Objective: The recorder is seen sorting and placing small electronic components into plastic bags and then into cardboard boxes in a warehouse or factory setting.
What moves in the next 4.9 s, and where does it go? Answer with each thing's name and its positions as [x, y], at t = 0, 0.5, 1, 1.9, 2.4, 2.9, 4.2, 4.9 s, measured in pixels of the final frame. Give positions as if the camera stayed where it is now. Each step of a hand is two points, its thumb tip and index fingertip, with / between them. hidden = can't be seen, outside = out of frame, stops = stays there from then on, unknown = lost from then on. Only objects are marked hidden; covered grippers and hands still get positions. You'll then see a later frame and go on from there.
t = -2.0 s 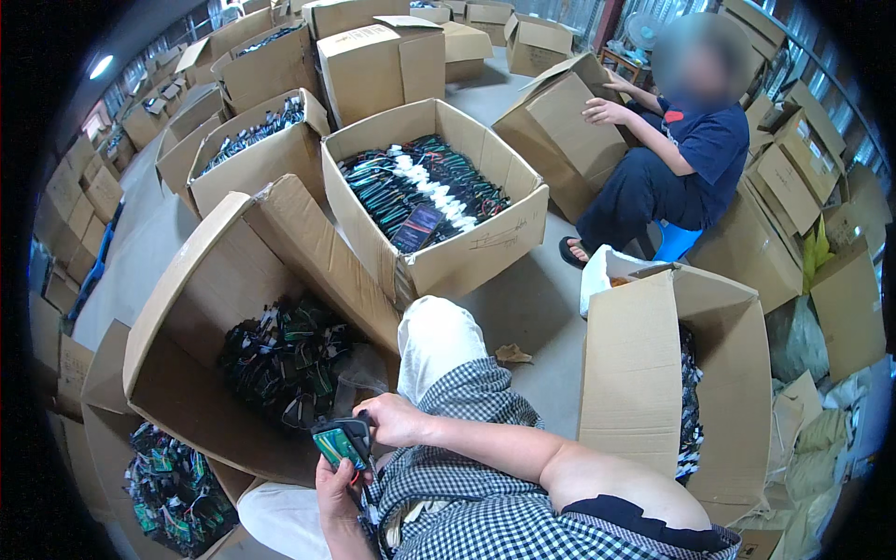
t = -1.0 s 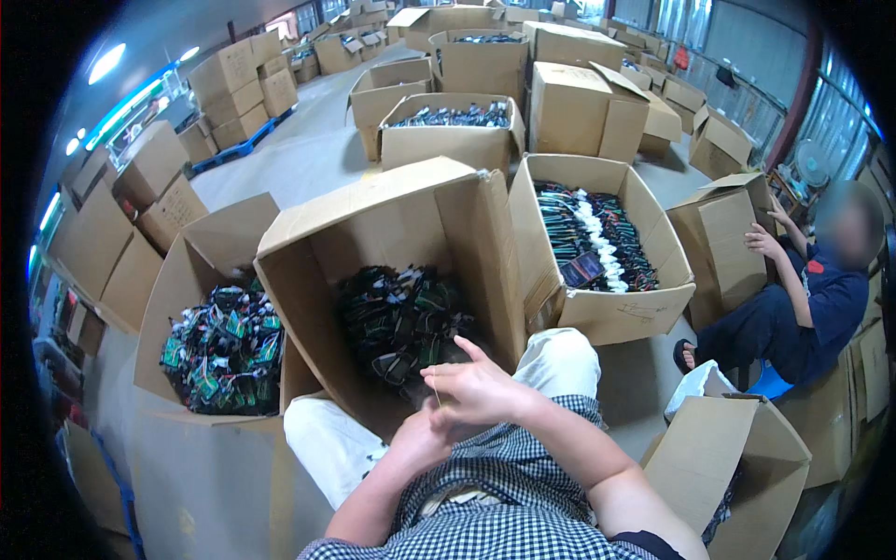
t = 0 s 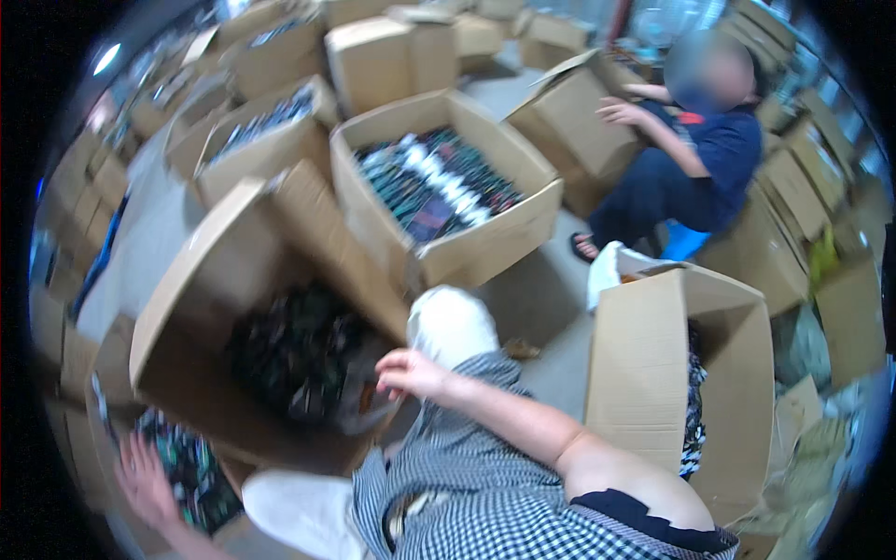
black display module with green circuit board: hidden hidden hidden [266, 374] [287, 385] [213, 376] [305, 391] [314, 390]
black display module with green circuit board: hidden hidden hidden [298, 299] [287, 374] [208, 382] [302, 390] [307, 394]
left hand: [118, 461]/[126, 441] [242, 372]/[251, 362] [239, 357]/[246, 349] [268, 377]/[280, 374] [285, 384]/[295, 368] [210, 398]/[229, 386] [303, 404]/[314, 399] [308, 410]/[320, 408]
right hand: [382, 378]/[375, 373] [368, 346]/[368, 338] [345, 349]/[333, 330] [303, 288]/[307, 304] [313, 386]/[307, 350] [375, 393]/[370, 383] [341, 380]/[340, 377] [413, 363]/[373, 362]

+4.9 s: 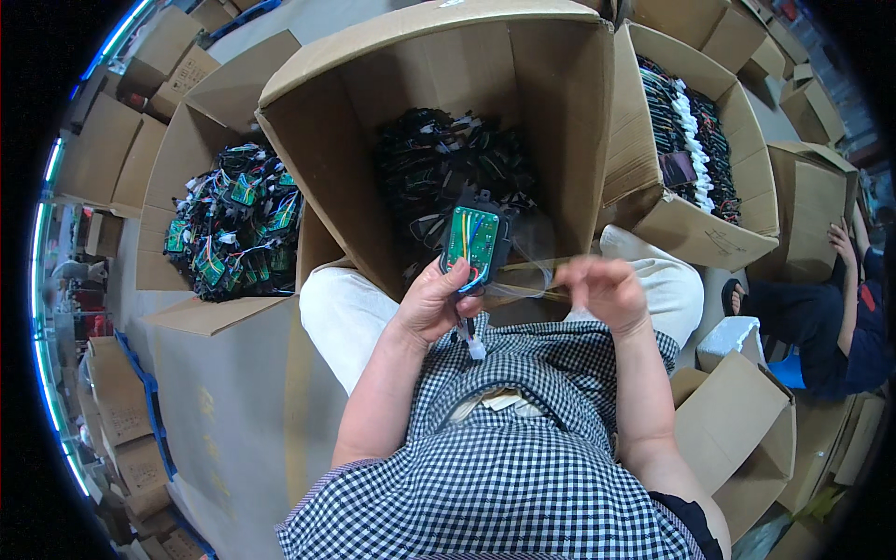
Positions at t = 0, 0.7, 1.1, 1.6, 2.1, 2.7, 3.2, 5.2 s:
black display module with green circuit board: [486, 244] [465, 235] [346, 223] hidden hidden hidden hidden hidden
black display module with green circuit board: [473, 242] [458, 233] [337, 226] hidden hidden hidden hidden hidden
black display module with green circuit board: hidden hidden hidden hidden hidden [438, 213] [381, 226] [487, 245]
black display module with green circuit board: hidden hidden hidden hidden hidden [472, 193] [369, 230] [477, 248]
clear plastic bag of rubber bands: [521, 259] [521, 259] [521, 259] [489, 265] [496, 258] stops
yellow rubber band: [525, 279] [520, 231] [338, 216] hidden hidden hidden hidden hidden
left hand: [464, 261]/[475, 265] [446, 255]/[460, 257] [333, 251]/[330, 237] [407, 194]/[406, 183] [474, 264]/[453, 247] [413, 209]/[457, 205] [378, 234]/[400, 234] [474, 257]/[483, 253]
right hand: [626, 301]/[587, 268] [547, 227]/[531, 189] [595, 205]/[586, 179] [505, 239]/[508, 225] [488, 240]/[497, 228] [492, 217]/[489, 208] [517, 291]/[508, 285] [551, 324]/[525, 315]

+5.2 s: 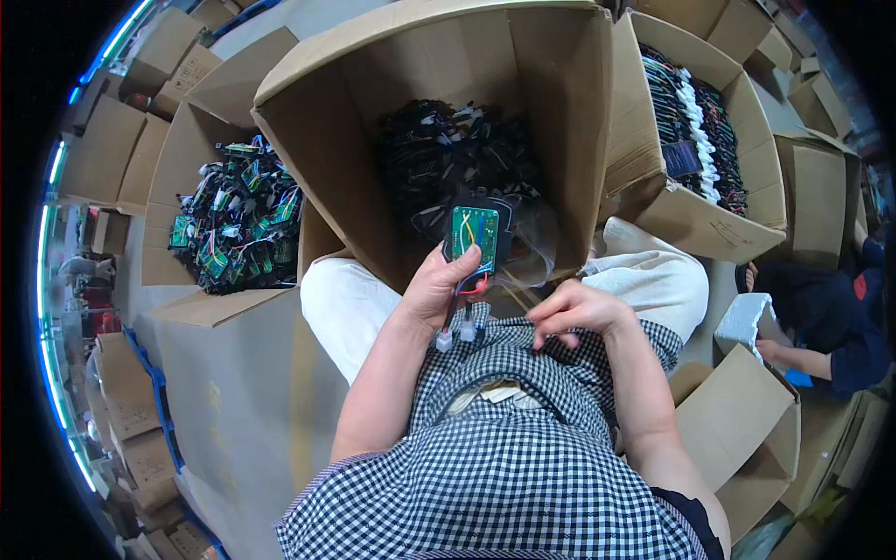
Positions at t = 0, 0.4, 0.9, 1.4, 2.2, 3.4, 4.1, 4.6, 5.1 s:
black display module with green circuit board: [483, 235] [479, 253] [474, 274] hidden hidden hidden hidden hidden hidden
black display module with green circuit board: [473, 238] [472, 259] [471, 284] hidden hidden hidden hidden hidden hidden
pair of black display modules with green circuit boards: hidden hidden hidden hidden hidden [346, 170] [436, 199] [438, 186] [420, 176]
clear plastic bag of rubber bands: [524, 248] [524, 248] [524, 248] [491, 247] [499, 253] stops
yellow rubber band: [517, 291] [499, 245] [476, 279] hidden hidden hidden hidden hidden hidden
left hand: [470, 247]/[480, 243] [500, 298]/[498, 275] [474, 303]/[464, 276] [232, 189]/[254, 170] [411, 183]/[418, 178] [351, 165]/[362, 150] [437, 219]/[454, 208] [436, 195]/[433, 191] [423, 183]/[421, 183]
right hand: [549, 315]/[523, 306] [490, 251]/[491, 215] [501, 273]/[479, 235] [513, 230]/[513, 215] [435, 225]/[428, 213] [452, 227]/[445, 217] [459, 181]/[465, 150] [504, 226]/[505, 217] [532, 250]/[531, 240]

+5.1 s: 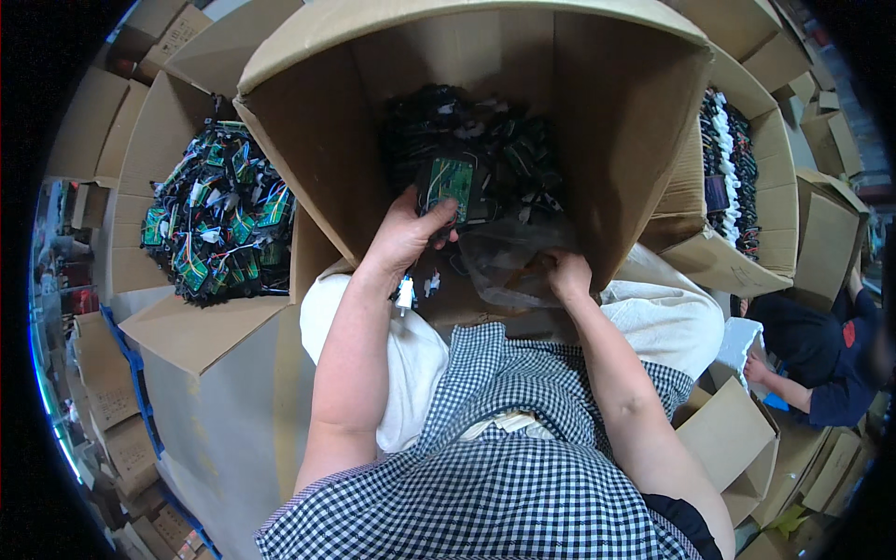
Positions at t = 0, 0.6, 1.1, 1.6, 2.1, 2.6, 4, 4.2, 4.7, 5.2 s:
pair of black display modules with green circuit boards: [449, 188] [516, 298] [540, 347] [475, 298] [478, 316] [343, 241] hidden hidden hidden hidden
black display module with green circuit board: hidden hidden hidden hidden hidden hidden [442, 177] [420, 218] [482, 302] [521, 257]
black display module with green circuit board: hidden hidden hidden hidden hidden hidden [502, 196] [538, 213] [515, 289] [544, 244]
yellow rubber band: hidden hidden [565, 307] [582, 339] [547, 309] [341, 243] hidden hidden hidden hidden
left hand: [456, 200]/[448, 193] [518, 326]/[518, 285] [529, 389]/[537, 343] [479, 335]/[477, 292] [495, 357]/[488, 314] [341, 300]/[335, 265] [456, 185]/[457, 174] [417, 223]/[425, 197] [482, 311]/[470, 268] [528, 293]/[493, 231]
right hand: [547, 262]/[546, 251] [542, 294]/[539, 284] [577, 305]/[579, 298] [676, 371]/[656, 318] [587, 302]/[577, 262] [650, 269]/[643, 250] [513, 226]/[511, 205] [548, 253]/[553, 228] [537, 307]/[523, 292] [552, 232]/[552, 202]

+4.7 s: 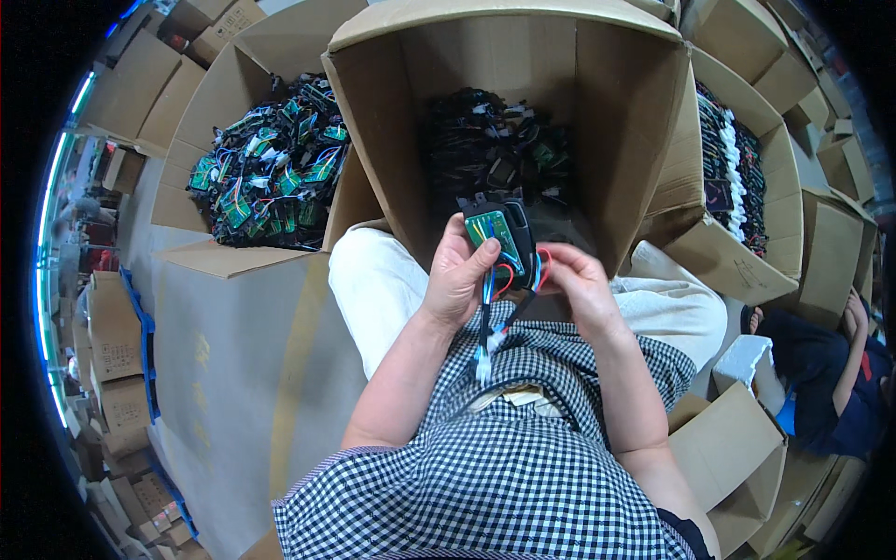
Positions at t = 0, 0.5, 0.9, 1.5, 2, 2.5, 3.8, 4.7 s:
black display module with green circuit board: [496, 241] [532, 208] [446, 222] [483, 229] [508, 254] hidden hidden hidden
black display module with green circuit board: [526, 245] [552, 198] [464, 219] [503, 226] [529, 250] hidden hidden hidden
yellow rubber band: hidden hidden hidden [533, 233] [543, 290] [556, 264] hidden hidden
left hand: [495, 244]/[488, 214] [536, 231]/[511, 191] [455, 229]/[450, 225] [469, 227]/[484, 217] [491, 252]/[517, 243] [554, 319]/[557, 292] [498, 221]/[491, 202] [490, 228]/[481, 207]
right hand: [545, 261]/[534, 249] [558, 186]/[560, 168] [549, 251]/[550, 246] [546, 235]/[545, 225] [578, 302]/[568, 294] [553, 279]/[549, 225] [527, 193]/[541, 176] [503, 192]/[511, 190]

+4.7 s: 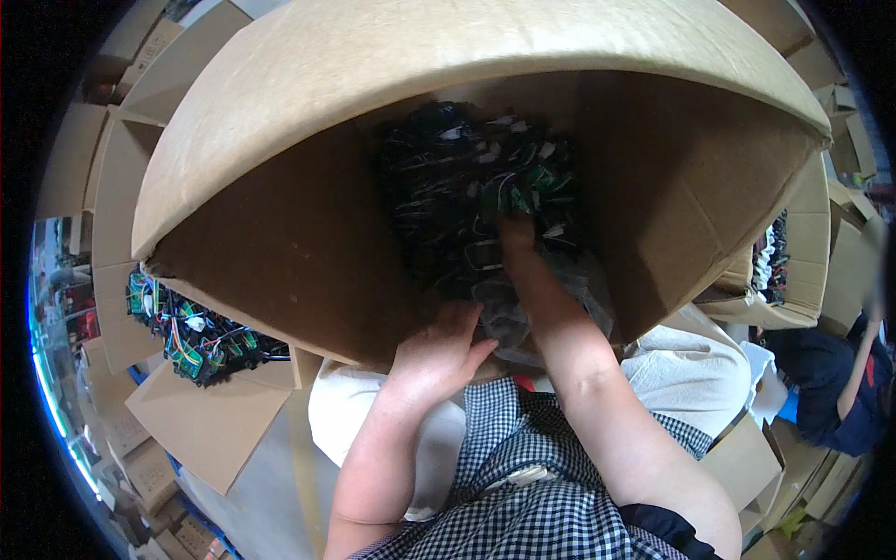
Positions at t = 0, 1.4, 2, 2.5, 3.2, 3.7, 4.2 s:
pair of black display modules with green circuit boards: [507, 200] [568, 405] [551, 406] [535, 406] [548, 399] [571, 405] [568, 401]
yellow rubber band: hidden hidden hidden [609, 362] [598, 407] [589, 439] [592, 425]
left hand: [490, 346]/[474, 307] [576, 433]/[575, 397] [572, 424]/[558, 386] [546, 428]/[533, 378] [558, 422]/[547, 392] [559, 427]/[555, 411] [570, 422]/[551, 390]
right hand: [490, 221]/[499, 212] [637, 369]/[621, 355] [565, 410]/[572, 408] [605, 370]/[611, 365] [585, 389]/[584, 355] [589, 428]/[594, 342] [610, 385]/[599, 343]

